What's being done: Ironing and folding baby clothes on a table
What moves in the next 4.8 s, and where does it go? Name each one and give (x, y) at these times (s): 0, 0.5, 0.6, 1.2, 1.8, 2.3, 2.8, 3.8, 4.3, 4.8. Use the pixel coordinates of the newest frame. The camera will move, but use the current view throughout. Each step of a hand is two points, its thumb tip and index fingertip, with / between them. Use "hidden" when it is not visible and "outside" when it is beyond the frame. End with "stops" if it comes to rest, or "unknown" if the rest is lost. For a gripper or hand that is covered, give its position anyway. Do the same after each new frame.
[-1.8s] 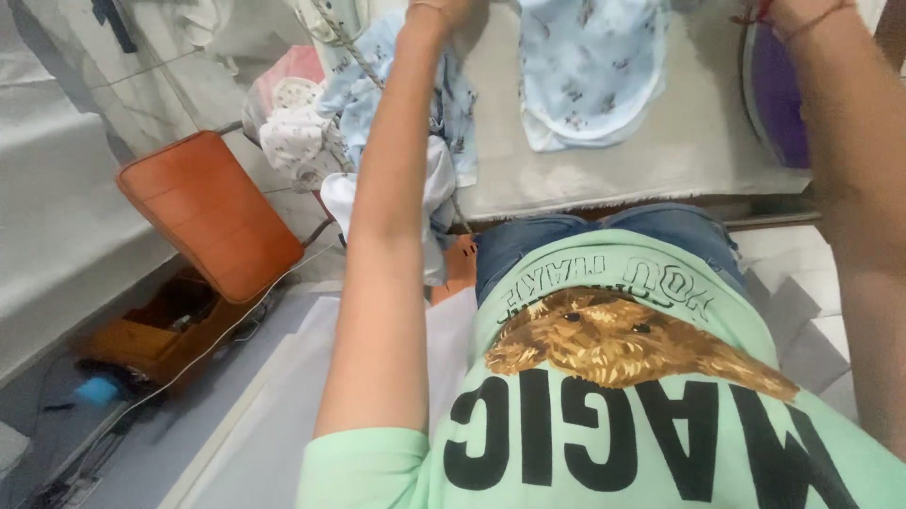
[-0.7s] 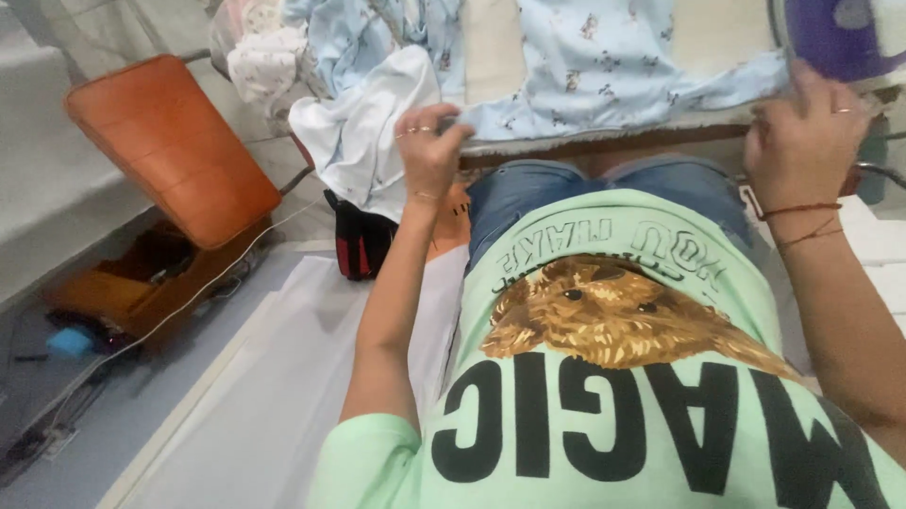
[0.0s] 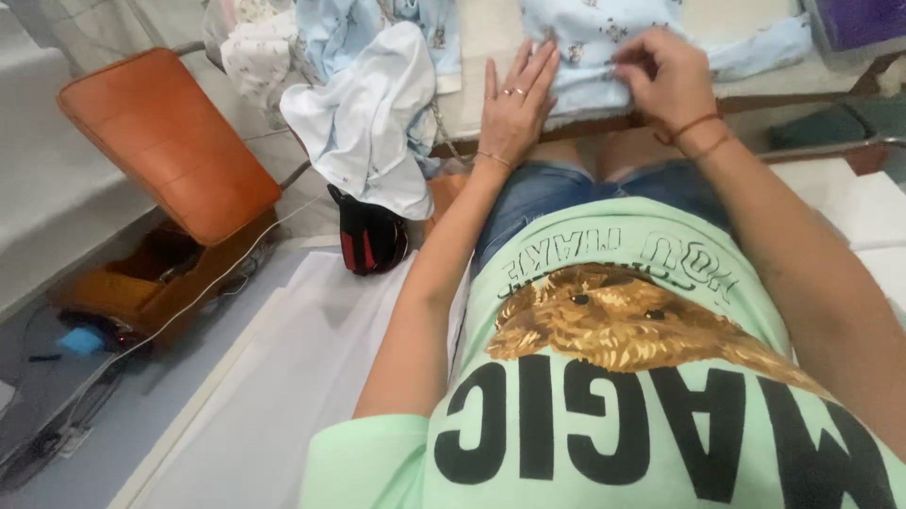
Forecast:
light blue printed baby bodysuit: (606, 45) (607, 39) (611, 41) (603, 35) (598, 34) (592, 35) (591, 31) (592, 32) (591, 33) (588, 14)
left hand: (557, 93)/(556, 54) (636, 142)/(632, 69) (658, 132)/(677, 85) (685, 79)/(682, 76) (683, 87)/(673, 92) (670, 87)/(671, 93) (665, 91)/(674, 86) (568, 87)/(577, 84) (518, 6)/outside outside
right hand: (617, 71)/(620, 60) (750, 68)/(758, 75) (742, 62)/(746, 79) (787, 59)/(810, 63) (775, 76)/(804, 54) (781, 81)/(800, 86) (794, 71)/(813, 49) (639, 111)/(618, 97) outside outside

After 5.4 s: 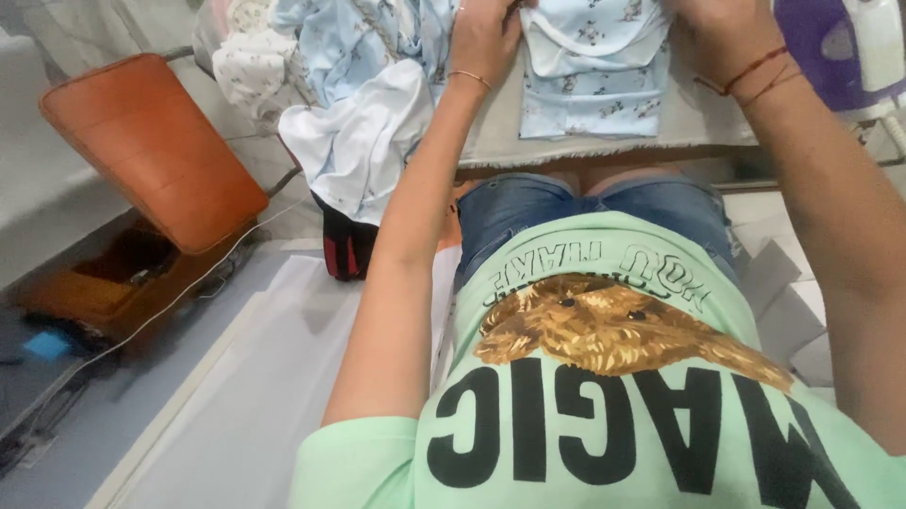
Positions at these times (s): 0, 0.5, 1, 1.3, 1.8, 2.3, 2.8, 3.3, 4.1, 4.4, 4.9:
light blue printed baby bodysuit: (593, 68) (593, 66) (595, 64) (591, 63) (605, 65) (604, 63) (615, 28) (609, 22) (609, 9) stops
left hand: (514, 7)/(525, 9) (510, 9)/(519, 10) (511, 14)/(530, 11) (510, 7)/(533, 10) (587, 85)/(591, 26) (547, 128)/(555, 115) (548, 5)/(537, 4) (596, 27)/outside (526, 48)/(519, 59) (525, 46)/(513, 56) (522, 48)/(510, 55)

